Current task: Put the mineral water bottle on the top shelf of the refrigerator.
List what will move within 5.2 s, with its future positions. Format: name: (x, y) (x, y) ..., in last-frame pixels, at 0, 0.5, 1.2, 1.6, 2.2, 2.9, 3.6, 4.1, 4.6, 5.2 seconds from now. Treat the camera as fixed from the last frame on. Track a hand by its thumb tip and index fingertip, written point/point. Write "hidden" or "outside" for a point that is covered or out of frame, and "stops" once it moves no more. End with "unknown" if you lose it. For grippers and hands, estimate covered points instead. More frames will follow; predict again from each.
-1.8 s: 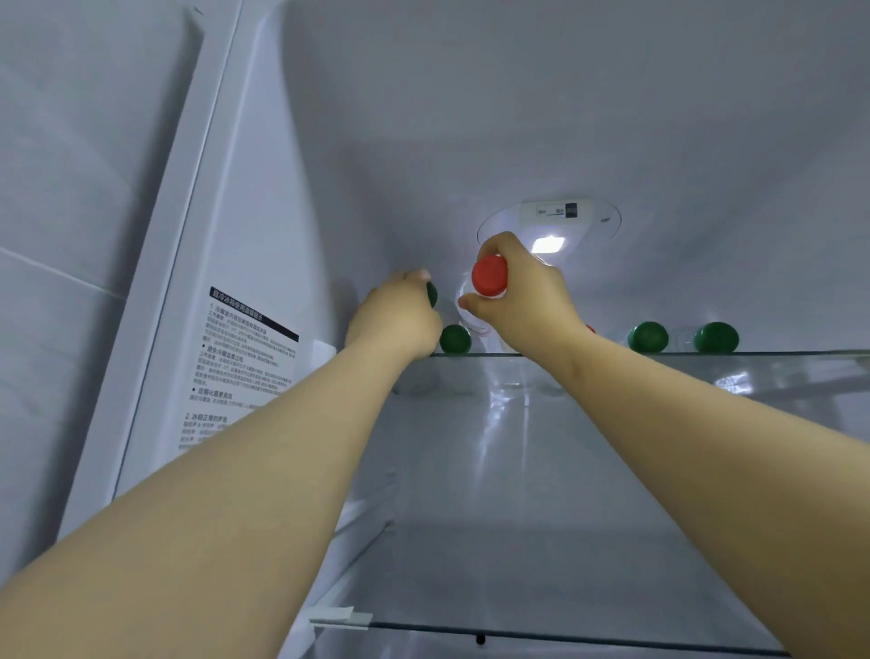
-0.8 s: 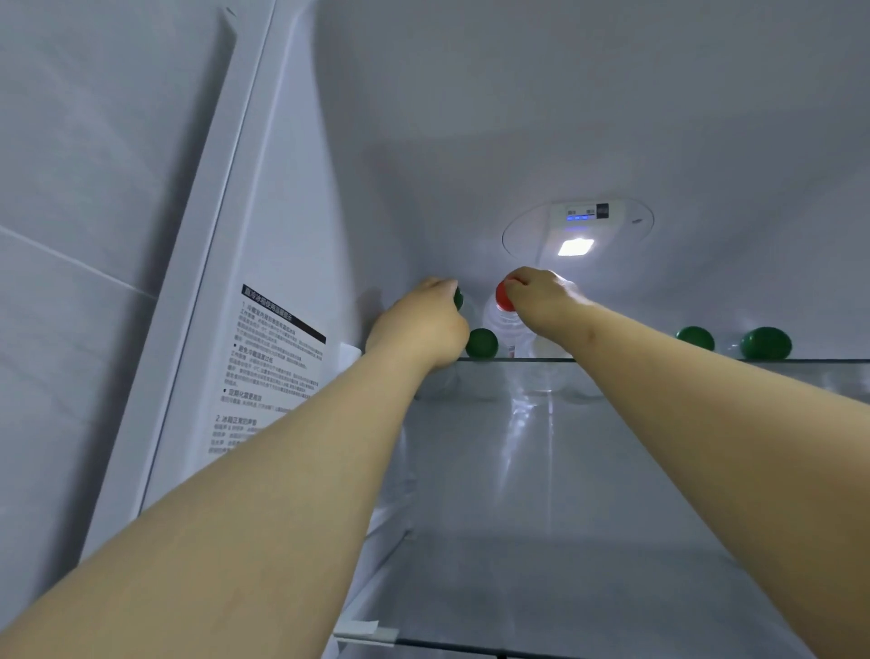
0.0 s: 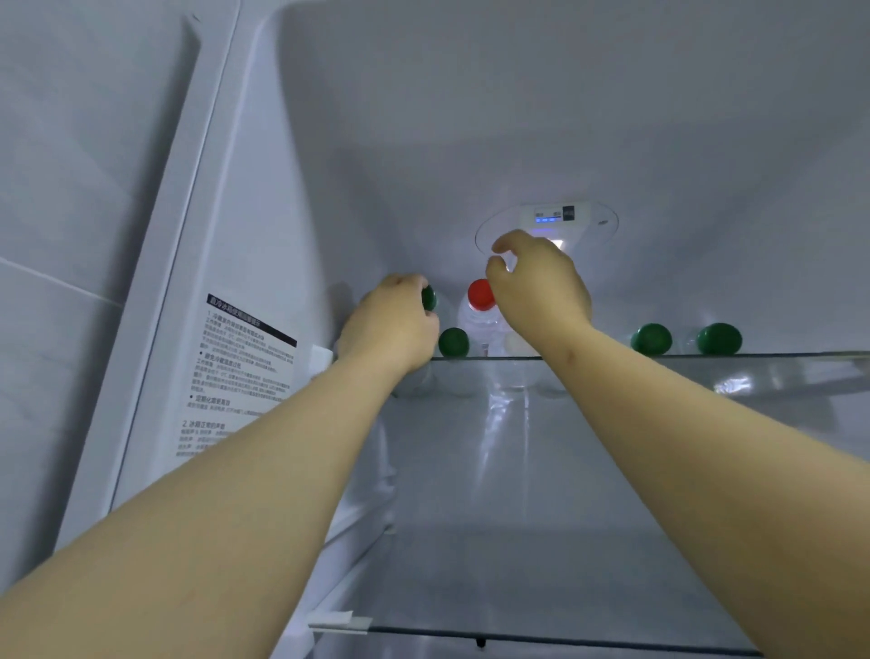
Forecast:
clear water bottle with dark green cap: (427, 300) (426, 325) hidden hidden hidden hidden hidden hidden hidden hidden
left hand: (417, 304)/(423, 286) (520, 410)/(514, 385) unknown
right hand: (503, 250)/(497, 237) (587, 447)/(585, 398) unknown

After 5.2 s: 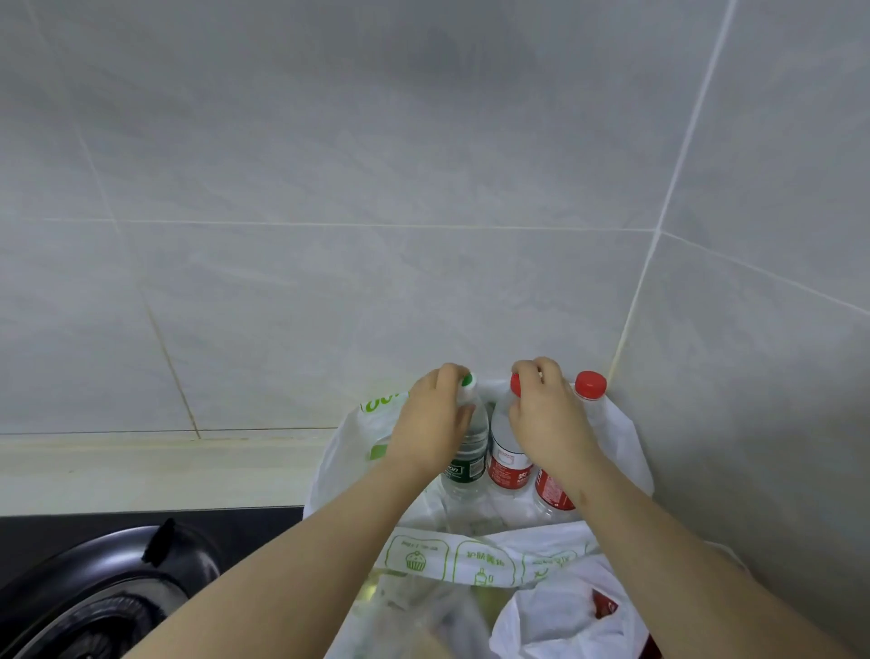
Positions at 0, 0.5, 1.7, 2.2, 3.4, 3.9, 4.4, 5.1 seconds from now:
green-label water bottle with white cap: (466, 438) (452, 446) (433, 454) (359, 423) hidden hidden hidden hidden
clear water bottle with red cap: (510, 439) (512, 450) (517, 460) (506, 416) hidden hidden hidden hidden
left hand: (468, 399)/(461, 370) (469, 425)/(455, 406) (451, 436)/(439, 419) (380, 400)/(360, 369) unknown
right hand: (520, 390)/(514, 360) (504, 415)/(508, 394) (499, 441)/(501, 419) (499, 408)/(515, 382) unknown

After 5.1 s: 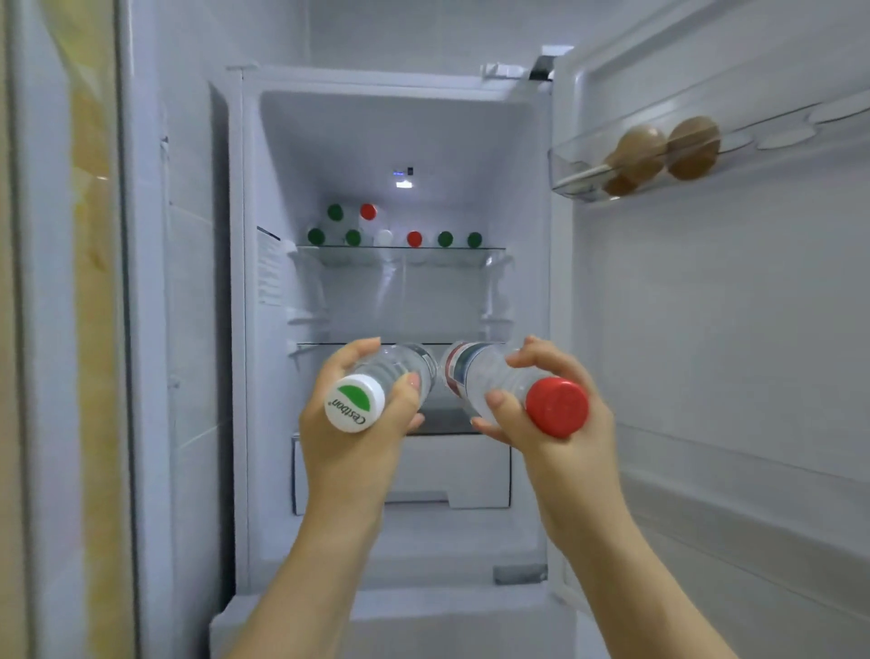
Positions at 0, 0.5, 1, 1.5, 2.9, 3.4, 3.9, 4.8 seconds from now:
green-label water bottle with white cap: (389, 380) (390, 270) (369, 228) (383, 223) (408, 218) stops
clear water bottle with red cap: (498, 380) (456, 270) (418, 229) (418, 227) (427, 224) stops
left hand: (415, 371)/(387, 341) (409, 268)/(387, 242) (380, 220)/(369, 205) (399, 215)/(391, 203) (404, 217)/(407, 191) (395, 222)/(404, 188) (401, 226)/(405, 190) (407, 227)/(406, 190)
right hand: (493, 400)/(506, 365) (449, 276)/(463, 257) (421, 225)/(429, 216) (420, 218)/(425, 208) (427, 215)/(438, 203) (430, 220)/(433, 204) stops

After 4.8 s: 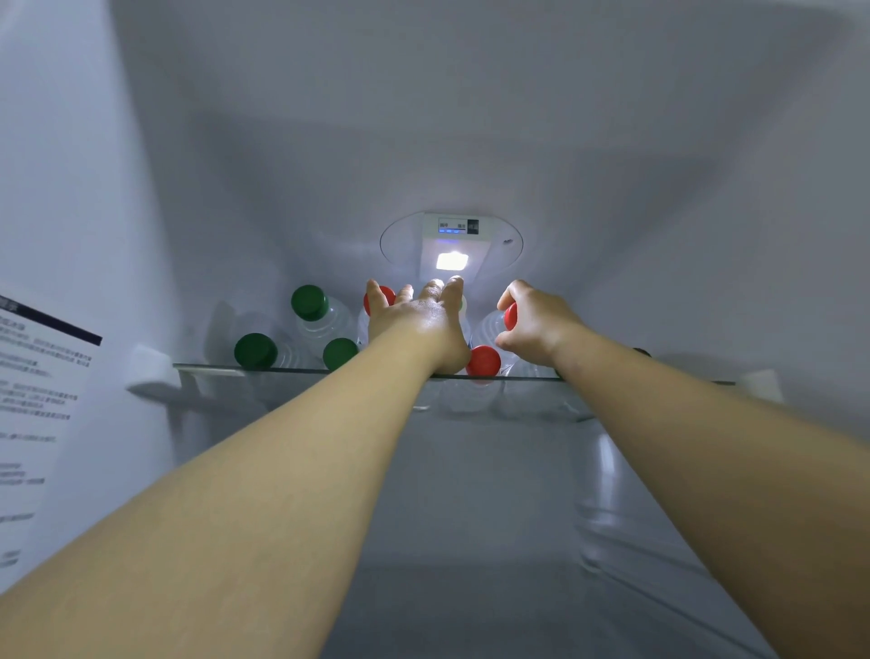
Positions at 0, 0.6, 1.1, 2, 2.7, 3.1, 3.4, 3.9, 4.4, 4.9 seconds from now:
green-label water bottle with white cap: (458, 314) (453, 331) (444, 358) hidden hidden hidden hidden hidden hidden hidden
left hand: (458, 336)/(455, 266) (480, 313)/(481, 275) (543, 633)/(519, 552) unknown
right hand: (505, 331)/(501, 308) (522, 324)/(531, 296) outside/(609, 559) unknown

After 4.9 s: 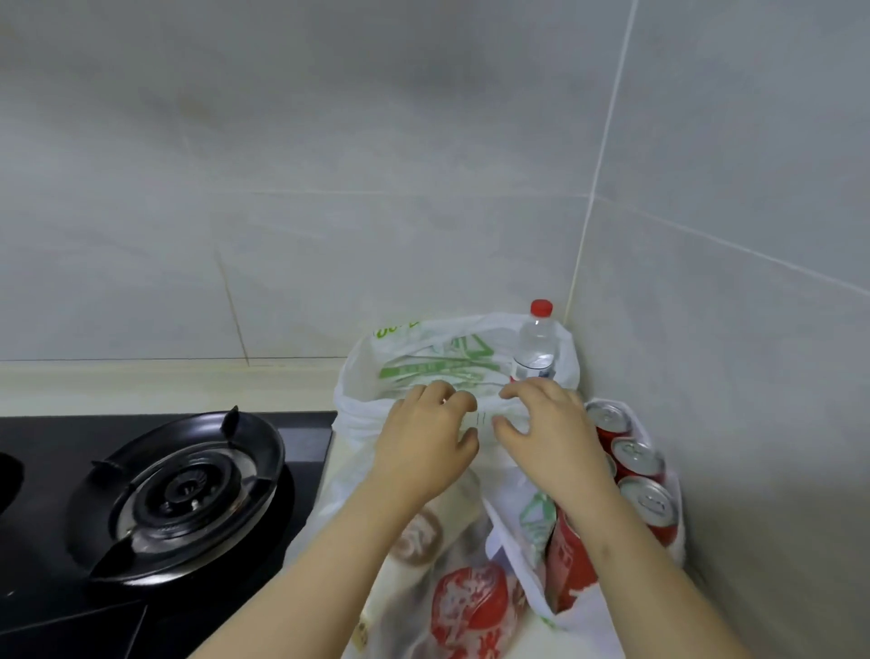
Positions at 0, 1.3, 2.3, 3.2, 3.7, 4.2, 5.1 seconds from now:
clear water bottle with red cap: (534, 353) (518, 362) (452, 303) outside outside hidden hidden
left hand: (471, 424)/(469, 401) (468, 346)/(468, 336) (446, 341)/(417, 278) outside unknown
right hand: (494, 412)/(495, 384) (503, 324)/(505, 308) (474, 254)/(490, 256) outside unknown

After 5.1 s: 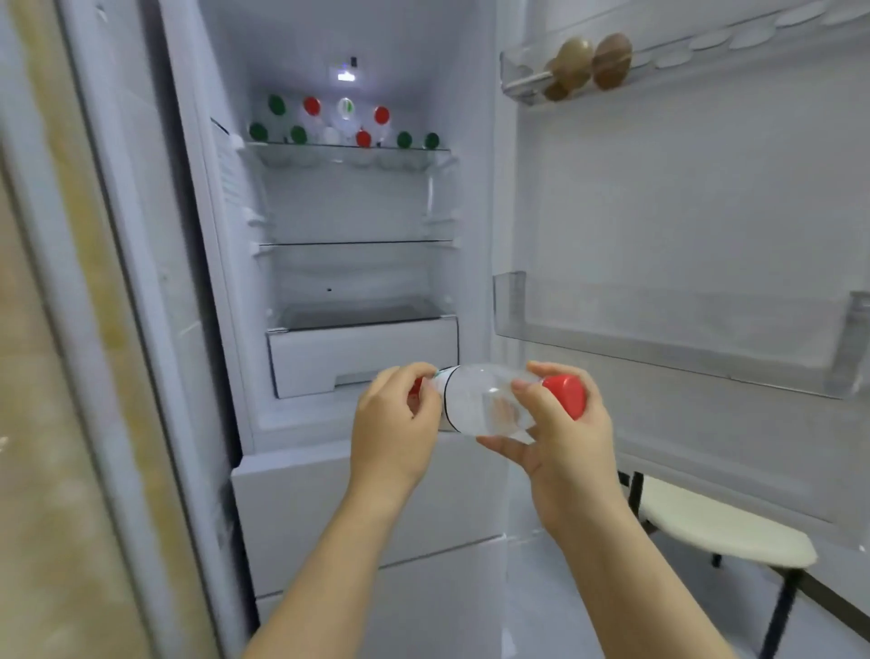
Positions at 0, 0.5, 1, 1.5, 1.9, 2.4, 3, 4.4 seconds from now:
clear water bottle with red cap: (487, 399) (438, 241) (422, 174) (389, 132) (389, 118) (398, 120) (406, 122) (398, 129)
left hand: (426, 380)/(441, 372) (405, 228)/(407, 216) (403, 170)/(405, 147) (359, 147)/(365, 131) (367, 144)/(367, 124) (355, 127)/(361, 106) (356, 127)/(355, 104) (364, 133)/(358, 114)
right hand: (509, 383)/(524, 367) (457, 223)/(471, 211) (428, 165)/(450, 162) (398, 126)/(410, 127) (393, 107)/(404, 109) (403, 105)/(413, 101) (406, 109)/(414, 100) (405, 113)/(412, 92)

